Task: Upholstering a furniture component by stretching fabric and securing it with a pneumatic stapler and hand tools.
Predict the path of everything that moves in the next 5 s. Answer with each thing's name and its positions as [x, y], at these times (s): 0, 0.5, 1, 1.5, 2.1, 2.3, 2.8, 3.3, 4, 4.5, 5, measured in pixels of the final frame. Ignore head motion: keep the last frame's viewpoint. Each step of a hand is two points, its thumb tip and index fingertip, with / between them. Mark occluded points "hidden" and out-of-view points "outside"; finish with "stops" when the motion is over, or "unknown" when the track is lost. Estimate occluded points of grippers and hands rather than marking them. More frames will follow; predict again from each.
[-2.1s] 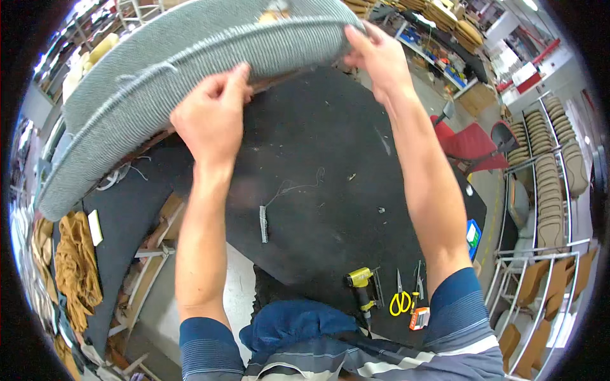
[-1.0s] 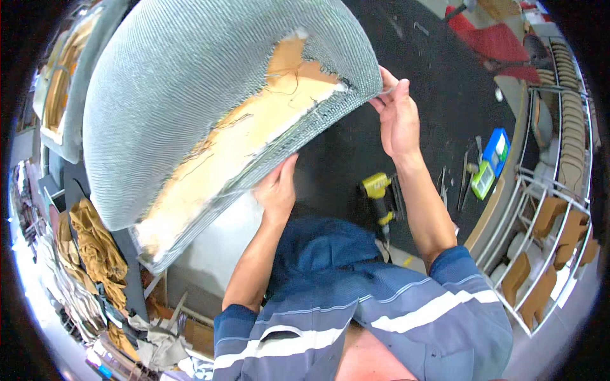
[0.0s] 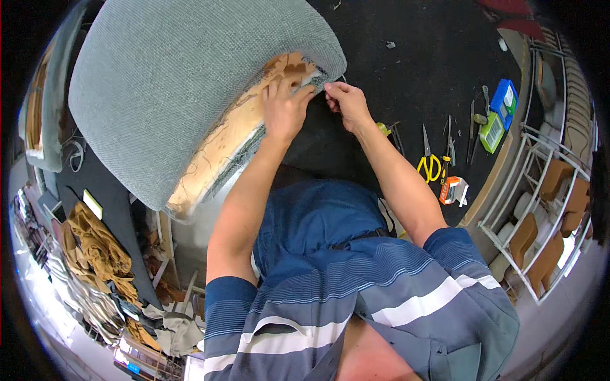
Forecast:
gray-green upholstered wooden chair panel: [195, 88] [196, 84] [195, 78] [197, 91] [196, 95] [196, 95] [195, 94] [194, 95] [194, 95] [198, 92] [201, 102]
yellow and black pneumatic stapler: [385, 133] [385, 133] [376, 136] [376, 115] [352, 94] [349, 97] [347, 100] stops
left hand: [308, 95]/[311, 87] [307, 95]/[317, 86] [307, 95]/[317, 86] [309, 95]/[317, 87] [311, 96]/[319, 87] [311, 97]/[319, 89] [310, 95]/[314, 85] [311, 96]/[315, 87] [312, 95]/[313, 85] [308, 116]/[307, 105] [307, 99]/[312, 102]
right hand: [326, 85]/[325, 93] [325, 84]/[324, 93] [370, 140]/[381, 125] [369, 134]/[378, 113] [354, 113]/[353, 99] [352, 113]/[354, 100] [350, 117]/[349, 103] stops

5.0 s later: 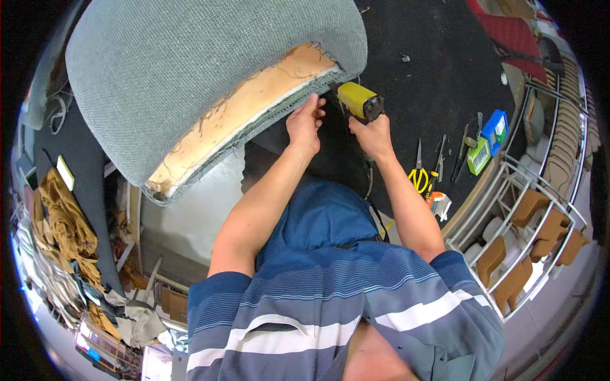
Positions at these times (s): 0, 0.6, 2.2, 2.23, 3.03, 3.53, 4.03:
yellow and black pneumatic stapler: [358, 103] [351, 108] [378, 138] [378, 138] [360, 128] [370, 119] [351, 107]
right hand: [351, 120]/[352, 109] [345, 123]/[347, 110] [335, 91]/[335, 88] [333, 90]/[333, 87] [364, 134]/[375, 124] [362, 138]/[369, 121] [347, 125]/[346, 112]

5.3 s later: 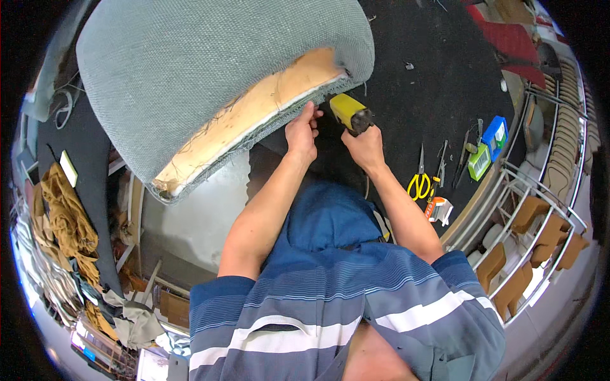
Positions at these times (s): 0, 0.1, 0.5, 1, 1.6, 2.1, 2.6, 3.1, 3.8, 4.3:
gray-green upholstered wooden chair panel: [212, 74] [212, 77] [210, 79] [210, 77] [208, 81] [211, 84] [208, 83] [208, 83] [218, 50] [218, 50]
yellow and black pneumatic stapler: [350, 114] [351, 113] [346, 116] [345, 116] [342, 121] [340, 120] [336, 120] [335, 123] [389, 145] [421, 159]
left hand: [311, 101]/[317, 108] [310, 102]/[316, 108] [310, 102]/[314, 109] [305, 106]/[311, 112] [304, 108]/[310, 113] [304, 107]/[310, 114] [303, 108]/[309, 116] [301, 109]/[306, 116] [349, 141]/[359, 156] [392, 181]/[393, 164]
right hand: [347, 130]/[348, 115] [347, 129]/[348, 116] [344, 134]/[343, 121] [341, 134]/[343, 121] [339, 138]/[339, 126] [336, 139]/[337, 125] [334, 137]/[338, 124] [332, 141]/[333, 127] [389, 153]/[376, 141] [409, 160]/[403, 156]

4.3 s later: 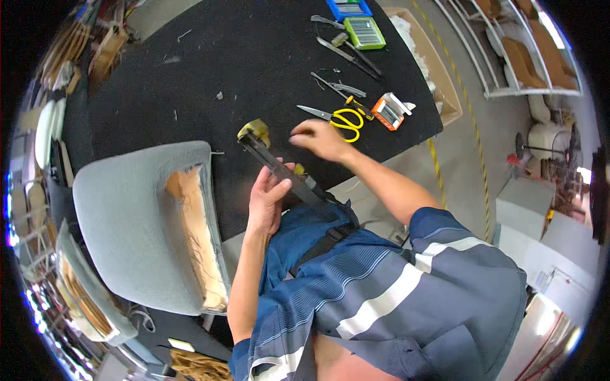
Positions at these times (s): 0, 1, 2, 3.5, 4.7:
gray-green upholstered wooden chair panel: [152, 224] [152, 224] [152, 224] [178, 248] [180, 251]
yellow and black pneumatic stapler: [265, 149] [244, 163] [239, 160] [237, 170] [241, 177]
left hand: [284, 178]/[281, 161] [287, 173]/[275, 158] [225, 195]/[253, 184] [224, 192]/[230, 191] [225, 199]/[231, 198]
right hand: [298, 134]/[297, 135] [277, 168]/[269, 161] [253, 174]/[253, 164] [247, 183]/[245, 175] [252, 191]/[253, 184]

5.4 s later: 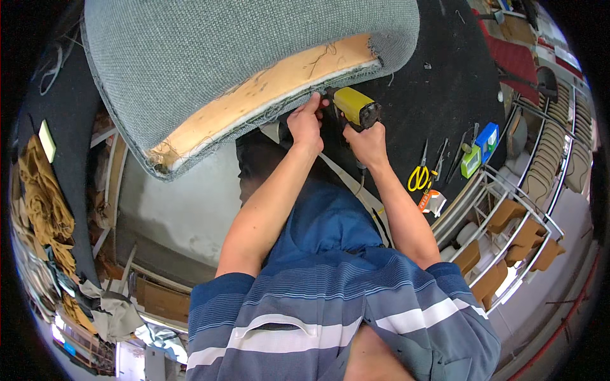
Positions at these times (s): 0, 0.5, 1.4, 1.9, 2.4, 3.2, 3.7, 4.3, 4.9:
yellow and black pneumatic stapler: [355, 109] [349, 111] [343, 112] [342, 114] [334, 116] [329, 118] [321, 121] [312, 123] [309, 125]
left hand: [317, 93]/[322, 101] [312, 94]/[317, 102] [305, 98]/[310, 104] [301, 100]/[306, 105] [299, 100]/[304, 106] [287, 106]/[291, 112] [280, 109]/[286, 115] [279, 109]/[285, 114] [274, 112]/[281, 117]
right hand: [346, 127]/[348, 121] [342, 130]/[344, 123] [335, 130]/[335, 121] [335, 132]/[336, 120] [328, 135]/[330, 124] [322, 139]/[324, 126] [315, 141]/[319, 129] [309, 143]/[311, 129] [304, 145]/[305, 131]

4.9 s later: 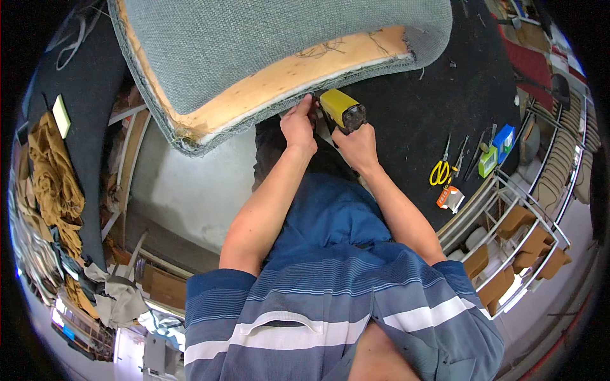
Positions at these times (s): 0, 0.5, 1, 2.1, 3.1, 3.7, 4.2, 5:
gray-green upholstered wooden chair panel: [259, 44] [255, 41] [250, 40] [251, 47] stops
yellow and black pneumatic stapler: [341, 110] [337, 106] [342, 109] [343, 114] [334, 116] [329, 117] [320, 119] [317, 122]
left hand: [307, 96]/[313, 102] [307, 102]/[301, 110] [309, 113]/[308, 117] [300, 99]/[303, 105] [296, 102]/[300, 105] [292, 102]/[298, 110] [287, 105]/[292, 110] [282, 107]/[286, 111]
right hand: [336, 130]/[338, 116] [333, 125]/[337, 121] [335, 127]/[339, 123] [336, 130]/[335, 125] [327, 135]/[332, 129] [322, 136]/[325, 124] [315, 137]/[320, 136] [310, 140]/[314, 128]

